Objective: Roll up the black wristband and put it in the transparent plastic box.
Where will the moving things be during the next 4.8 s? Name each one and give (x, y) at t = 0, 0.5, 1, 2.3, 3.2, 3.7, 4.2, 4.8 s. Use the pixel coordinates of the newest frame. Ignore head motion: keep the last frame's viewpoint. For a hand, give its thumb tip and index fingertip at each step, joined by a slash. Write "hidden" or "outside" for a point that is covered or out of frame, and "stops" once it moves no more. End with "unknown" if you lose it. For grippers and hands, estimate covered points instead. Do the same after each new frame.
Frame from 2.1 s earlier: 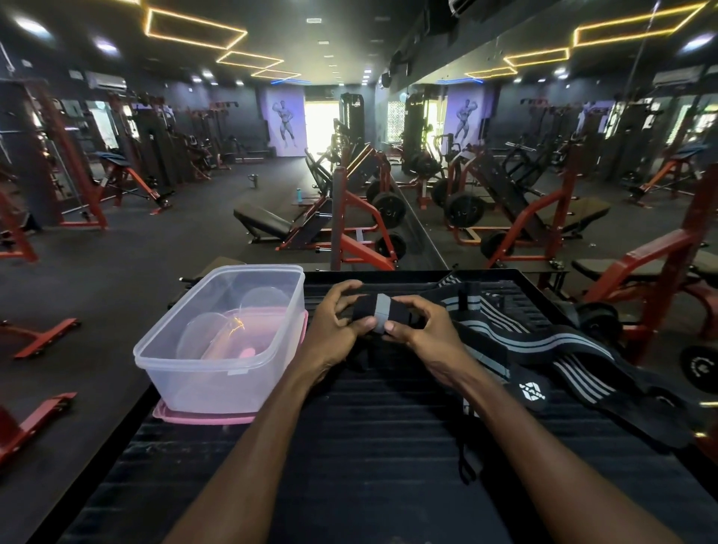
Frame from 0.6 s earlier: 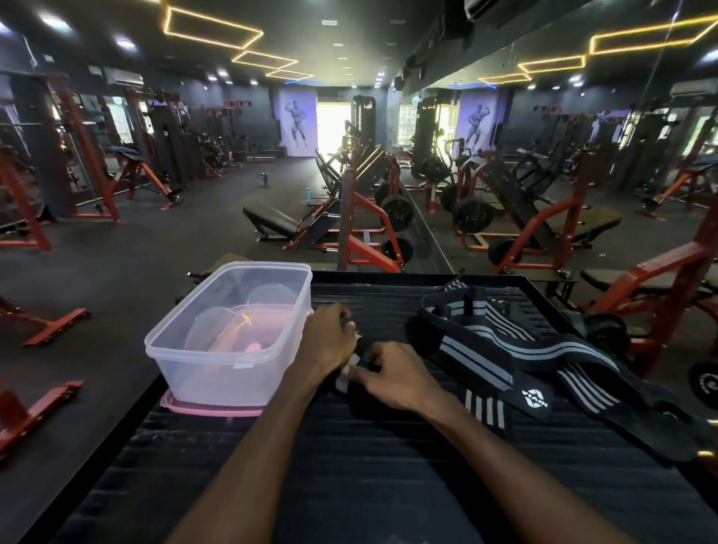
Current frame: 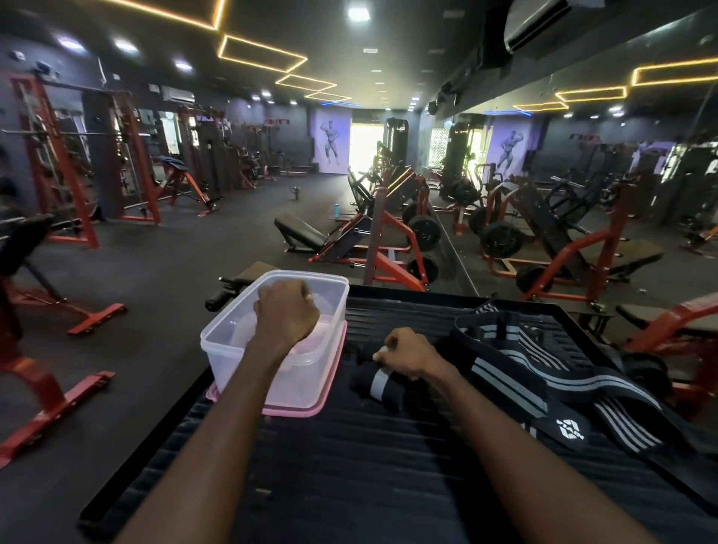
rolled black wristband with one grey stripe: (379, 385) (379, 385) (379, 385) (379, 385) (379, 385) (379, 385) (385, 376) (331, 263)
rolled black wristband with one grey stripe: (374, 353) (388, 340) (317, 284) (280, 304) (278, 307) (282, 316) (269, 298) (280, 306)
left hand: (303, 294)/(306, 298) (270, 316)/(265, 304) (269, 313)/(263, 300) (264, 310)/(259, 301) (264, 298)/(255, 287) (291, 290)/(287, 286) (309, 298)/(308, 294) (274, 284)/(271, 286)
right hand: (373, 357)/(385, 351) (374, 320)/(378, 325) (299, 283)/(316, 271) (288, 287)/(293, 279) (275, 304)/(270, 301) (352, 292)/(355, 302) (381, 384)/(395, 370) (331, 267)/(334, 255)

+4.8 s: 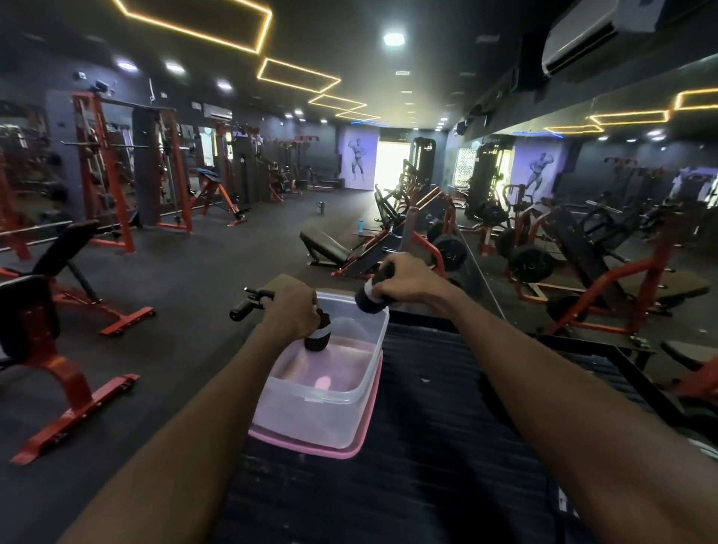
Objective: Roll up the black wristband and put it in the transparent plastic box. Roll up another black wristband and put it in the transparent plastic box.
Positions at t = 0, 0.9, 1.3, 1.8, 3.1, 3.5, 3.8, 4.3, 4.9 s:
rolled black wristband with one grey stripe: (375, 290) (336, 334) stops
black wristband with two grey stripes: (630, 433) (630, 433) (630, 433) (630, 433) (630, 433) (621, 430) (615, 425) (567, 391) (457, 373)
black wristband with two grey stripes: (549, 396) (549, 396) (549, 396) (549, 396) (535, 421) (498, 412) (483, 419) (492, 446) (457, 439)
left hand: (313, 309)/(310, 311) (307, 323)/(302, 318) (314, 312)/(312, 312) (412, 318)/(413, 323) (476, 355)/(463, 358) (439, 374)/(432, 380) (428, 394)/(426, 383) (497, 397)/(490, 394) (465, 406)/(435, 373)
right hand: (376, 295)/(378, 283) (330, 328)/(337, 313) (344, 311)/(348, 297) (430, 312)/(423, 320) (511, 388)/(499, 384) (584, 420)/(563, 403) (569, 427)/(570, 406) (565, 372)/(564, 358) (531, 366)/(527, 367)

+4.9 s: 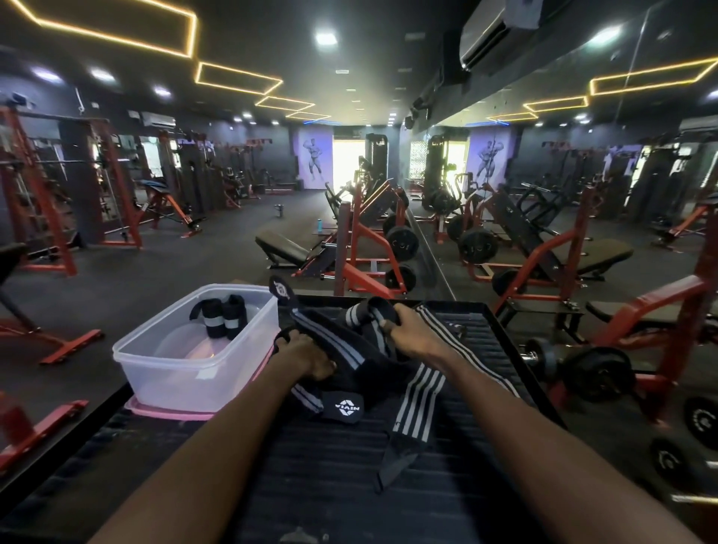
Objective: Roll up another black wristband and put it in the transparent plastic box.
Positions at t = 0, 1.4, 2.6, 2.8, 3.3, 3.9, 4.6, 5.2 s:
black wristband with two grey stripes: (353, 342) (376, 419) (377, 429) stops
black wristband with two grey stripes: (309, 387) (301, 348) stops
left hand: (333, 363)/(317, 341) (361, 324)/(379, 323) (377, 332)/(377, 334) (374, 334)/(374, 336) (376, 336)/(374, 337) (377, 333)/(375, 331) stops
right hand: (380, 321)/(380, 323) (388, 340)/(391, 338) (384, 340)/(384, 335) (381, 341)/(382, 334) (378, 342)/(381, 333) (383, 334)/(382, 331) (386, 336)/(384, 323) (386, 331)/(381, 330)

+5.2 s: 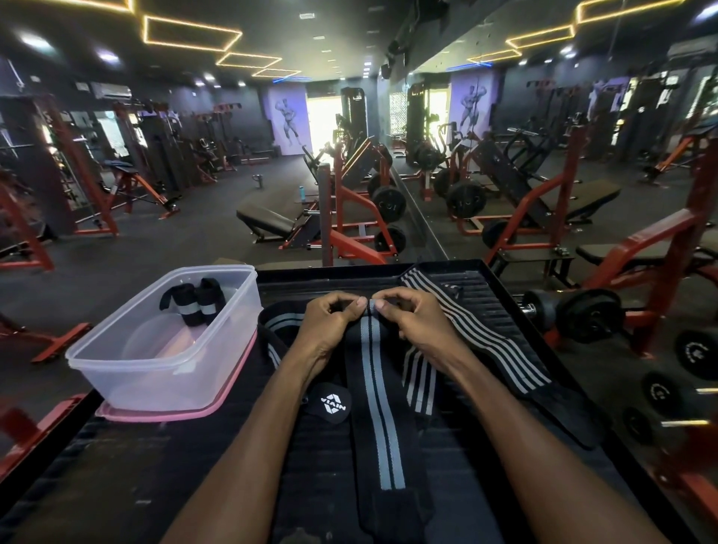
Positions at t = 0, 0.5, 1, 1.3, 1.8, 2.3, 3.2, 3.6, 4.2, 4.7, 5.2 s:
black wristband with two grey stripes: (378, 398) (378, 398) (374, 392) (375, 386) (372, 380) (368, 371) (367, 367) (365, 363) (369, 356) (369, 352) (374, 338)
left hand: (366, 302)/(367, 304) (367, 304)/(366, 309) (366, 301)/(365, 303) (368, 298)/(370, 305) (371, 301)/(372, 302) (370, 299)/(373, 307) (368, 295)/(369, 317) (369, 311)/(368, 314) (363, 304)/(370, 314) (372, 314)/(373, 318) (373, 310)/(374, 306)
right hand: (377, 302)/(371, 301) (374, 305)/(370, 302) (380, 298)/(372, 296) (383, 304)/(375, 291) (381, 308)/(375, 295) (375, 314)/(373, 297) (378, 311)/(374, 309) (374, 313)/(372, 307) (377, 317)/(376, 309) (375, 314)/(374, 307) (380, 307)/(378, 297)

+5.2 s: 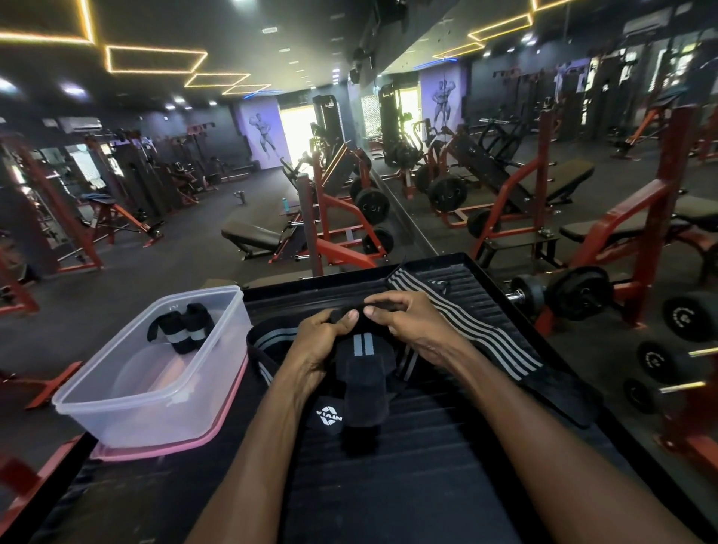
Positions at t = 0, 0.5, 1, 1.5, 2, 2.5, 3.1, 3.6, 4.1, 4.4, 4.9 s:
black wristband with two grey stripes: (363, 344) (362, 322) (357, 316) (359, 314) (362, 310) (370, 313) (373, 307) (370, 313) (361, 322) (360, 333) (346, 337)
left hand: (359, 316)/(360, 312) (356, 317)/(359, 309) (353, 318)/(354, 306) (358, 320)/(355, 303) (360, 311)/(359, 301) (363, 308)/(364, 305) (367, 311)/(364, 307) (352, 307)/(345, 303) (313, 305)/(309, 298) (342, 345)/(333, 307) (317, 333)/(303, 326)
right hand: (366, 313)/(363, 303) (366, 308)/(366, 298) (364, 308)/(363, 302) (365, 305)/(364, 305) (371, 305)/(368, 298) (373, 300)/(368, 301) (369, 303)/(369, 298) (349, 322)/(370, 303) (351, 321)/(375, 311) (356, 336)/(376, 323) (351, 330)/(362, 333)

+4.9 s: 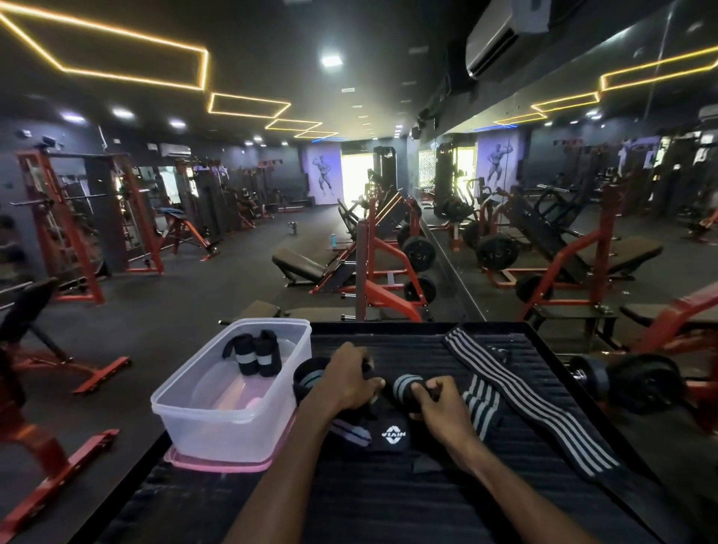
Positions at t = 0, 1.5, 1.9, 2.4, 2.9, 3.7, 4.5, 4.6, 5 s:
black wristband with two grey stripes: (408, 390) (386, 403) hidden hidden hidden hidden hidden hidden hidden
black wristband with two grey stripes: (325, 387) (331, 448) (334, 454) (341, 452) (341, 453) (345, 458) (356, 459) stops
left hand: (383, 382)/(371, 372) (347, 343)/(347, 356) (354, 359)/(353, 365) (353, 355)/(356, 367) (353, 366)/(356, 368) (352, 365)/(356, 371) (356, 365)/(361, 376) (354, 368)/(358, 372) (357, 369)/(360, 378)
right hand: (415, 384)/(425, 389) (383, 368)/(382, 379) (357, 355)/(355, 365) (364, 366)/(362, 364) (362, 376)/(363, 368) (363, 373)/(359, 366) (367, 375)/(361, 370) stops

